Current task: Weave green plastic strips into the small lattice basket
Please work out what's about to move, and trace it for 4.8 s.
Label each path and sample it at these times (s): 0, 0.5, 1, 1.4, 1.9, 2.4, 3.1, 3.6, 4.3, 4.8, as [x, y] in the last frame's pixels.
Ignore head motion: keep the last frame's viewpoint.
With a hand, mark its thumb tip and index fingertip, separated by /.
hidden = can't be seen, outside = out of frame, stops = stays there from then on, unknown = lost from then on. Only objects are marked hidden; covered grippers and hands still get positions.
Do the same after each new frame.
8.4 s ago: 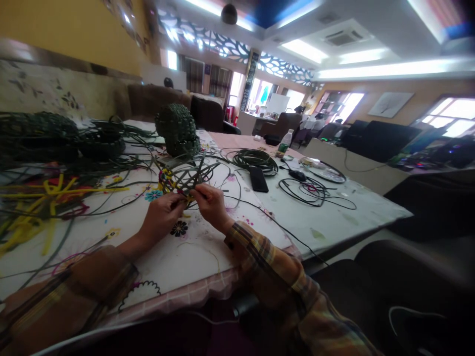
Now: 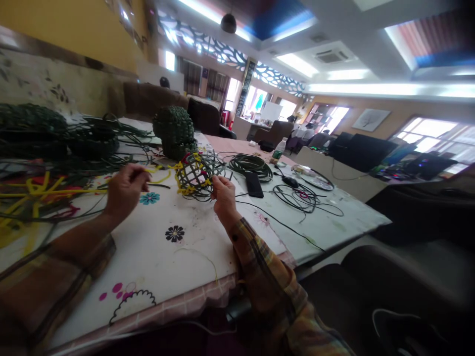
small green and yellow lattice basket: [196, 175] [188, 178] [172, 192] [177, 204] stops
long green plastic strip: [156, 184] [157, 190] [152, 183] [147, 177] hidden hidden hidden hidden hidden hidden
left hand: [150, 173]/[146, 174] [167, 185]/[167, 187] unknown
right hand: [212, 171]/[216, 181] [199, 180]/[202, 189] [186, 208]/[193, 218] [196, 227]/[191, 230] [193, 231]/[187, 231] stops

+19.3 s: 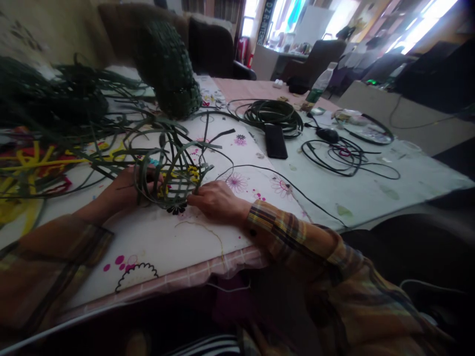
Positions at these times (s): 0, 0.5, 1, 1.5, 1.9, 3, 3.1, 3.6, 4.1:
small green and yellow lattice basket: [176, 178] [179, 149] [171, 156] [178, 151] [171, 154] [170, 166] [171, 165] [173, 158] [175, 160]
long green plastic strip: hidden [144, 162] [139, 154] [100, 151] [111, 158] [138, 165] [138, 163] [133, 150] [138, 155]
left hand: [162, 183]/[161, 185] [160, 158]/[158, 161] [151, 157]/[153, 163] [73, 134]/[70, 125] [151, 159]/[148, 128] [154, 165]/[165, 152] [155, 166]/[163, 154] [146, 152]/[153, 138] [151, 152]/[155, 152]
right hand: [196, 201]/[194, 206] [192, 166]/[211, 174] [183, 155]/[192, 163] [198, 148]/[203, 155] [188, 154]/[194, 161] [184, 161]/[194, 170] [183, 160]/[195, 168] [197, 147]/[206, 158] [194, 150]/[201, 161]

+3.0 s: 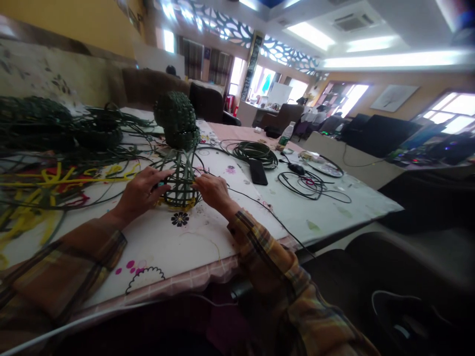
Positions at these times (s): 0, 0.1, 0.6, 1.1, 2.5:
long green plastic strip: [157, 183] [158, 181] [156, 171] [157, 176] [153, 170]
left hand: [170, 183]/[178, 175] [171, 184]/[176, 176] [166, 174]/[171, 164] [168, 174]/[170, 174] [165, 169]/[165, 166]
right hand: [190, 182]/[197, 189] [190, 181]/[197, 188] [201, 172]/[207, 181] [198, 175]/[202, 183] [194, 176]/[200, 185]

